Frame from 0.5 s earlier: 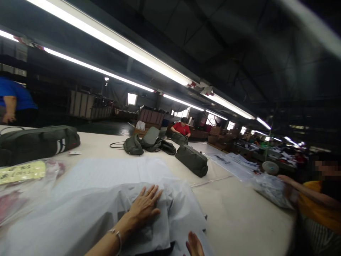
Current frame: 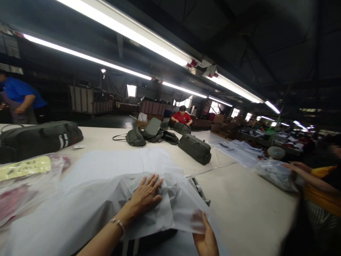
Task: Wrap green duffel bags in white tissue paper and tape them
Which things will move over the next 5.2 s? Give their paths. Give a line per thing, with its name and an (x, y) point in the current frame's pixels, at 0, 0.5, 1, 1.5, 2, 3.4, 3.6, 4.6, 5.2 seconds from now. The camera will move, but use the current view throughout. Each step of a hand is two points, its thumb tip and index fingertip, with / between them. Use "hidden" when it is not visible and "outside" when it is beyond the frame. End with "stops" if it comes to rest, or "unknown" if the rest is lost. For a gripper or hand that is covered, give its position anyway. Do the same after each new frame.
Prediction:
white tissue paper sheet: (120, 210) (116, 210) (118, 209) (114, 206) (116, 210) (118, 222) (118, 222) (113, 223) (120, 220)
left hand: (159, 198)/(163, 181) (149, 184)/(149, 173) (146, 228)/(154, 189) (152, 197)/(154, 198) (156, 221)/(159, 224) (14, 252)/(3, 247) (28, 243)/(16, 240) outside (88, 180)/(90, 170)
right hand: (201, 210)/(199, 209) (191, 222)/(187, 227) (168, 187)/(166, 182) (159, 181)/(158, 184) (165, 182)/(165, 172) (155, 194)/(155, 179) (155, 195)/(155, 179) (157, 187)/(156, 176) (155, 190)/(154, 179)

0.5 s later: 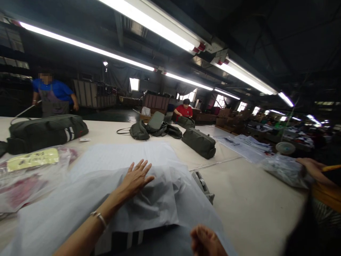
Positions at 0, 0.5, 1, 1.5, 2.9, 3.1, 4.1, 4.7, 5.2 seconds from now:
white tissue paper sheet: (120, 203) (121, 202) (117, 200) (119, 204) (122, 215) (122, 214) (117, 215) (124, 212) (153, 185)
left hand: (152, 178)/(152, 167) (149, 222)/(157, 184) (156, 193)/(158, 193) (160, 216)/(162, 219) (22, 240)/(14, 234) (36, 232)/(27, 228) (4, 231)/outside (88, 175)/(91, 164) unknown
right hand: (195, 218)/(190, 222) (171, 182)/(169, 177) (163, 176)/(161, 178) (169, 177)/(169, 167) (158, 189)/(159, 173) (158, 189)/(159, 173) (160, 182)/(160, 171) (159, 185)/(158, 173) (157, 185)/(157, 171)

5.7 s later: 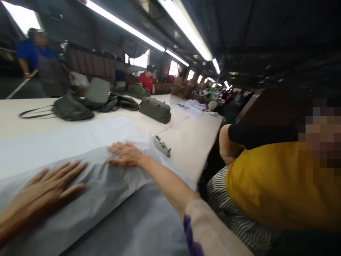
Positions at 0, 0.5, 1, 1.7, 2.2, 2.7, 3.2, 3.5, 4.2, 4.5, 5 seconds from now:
white tissue paper sheet: (85, 192) (61, 233) outside outside (43, 255) (60, 213) (43, 222) outside (11, 237) (6, 241) (27, 224)
left hand: (79, 184)/(87, 166) (80, 185)/(83, 166) (82, 185)/(84, 165) (82, 188)/(82, 167) (82, 197)/(83, 180) (66, 193)/(77, 191) outside unknown
right hand: (104, 165)/(105, 149) (171, 237)/(171, 235) outside outside (127, 204)/(128, 210) (106, 159)/(109, 162) (101, 163)/(108, 162) (97, 163)/(107, 162) (99, 163)/(107, 162) (100, 161)/(108, 160) (105, 159)/(107, 159)

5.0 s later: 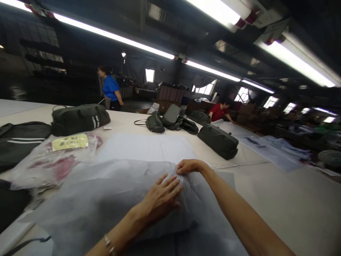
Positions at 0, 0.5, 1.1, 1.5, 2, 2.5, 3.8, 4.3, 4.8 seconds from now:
white tissue paper sheet: (136, 199) (137, 200) (141, 197) (137, 197) (140, 198) (142, 195) hidden hidden (140, 198)
piece of clear tape: hidden hidden hidden hidden hidden hidden (224, 193) (232, 199) hidden
left hand: (177, 201)/(182, 187) (173, 179)/(177, 170) (176, 168)/(171, 169) (173, 170)/(170, 171) (176, 182)/(179, 181) (177, 185)/(176, 172) unknown
right hand: (178, 176)/(179, 176) (226, 178)/(221, 167) (226, 191)/(226, 189) (210, 188)/(209, 178) (176, 184)/(175, 170) (189, 176)/(187, 167) (228, 189)/(229, 193) (236, 194)/(238, 198) unknown

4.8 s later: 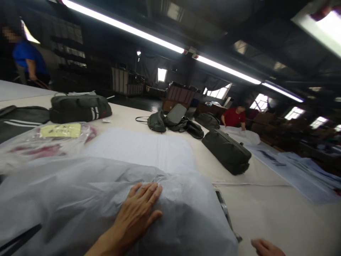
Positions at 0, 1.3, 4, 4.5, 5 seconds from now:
white tissue paper sheet: (117, 210) (113, 209) (135, 199) (125, 206) (106, 219)
left hand: (159, 209)/(163, 189) (162, 217)/(164, 192) unknown

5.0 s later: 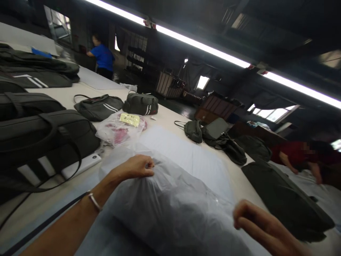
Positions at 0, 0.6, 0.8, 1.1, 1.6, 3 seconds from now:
white tissue paper sheet: (170, 206) (159, 193) (158, 190) (156, 191) (152, 187) (156, 185)
piece of clear tape: hidden (153, 170) (151, 169) (151, 169) (158, 174) (161, 170)
left hand: (153, 173)/(152, 170) (151, 175)/(149, 173) (151, 172)/(148, 173) (152, 172)/(149, 172) (152, 168)/(158, 164) (158, 191)/(160, 184)
right hand: (239, 225)/(242, 232) (162, 179)/(164, 173) (163, 164)/(161, 163) (165, 177)/(162, 165) (165, 187)/(165, 178) (161, 172)/(166, 152)

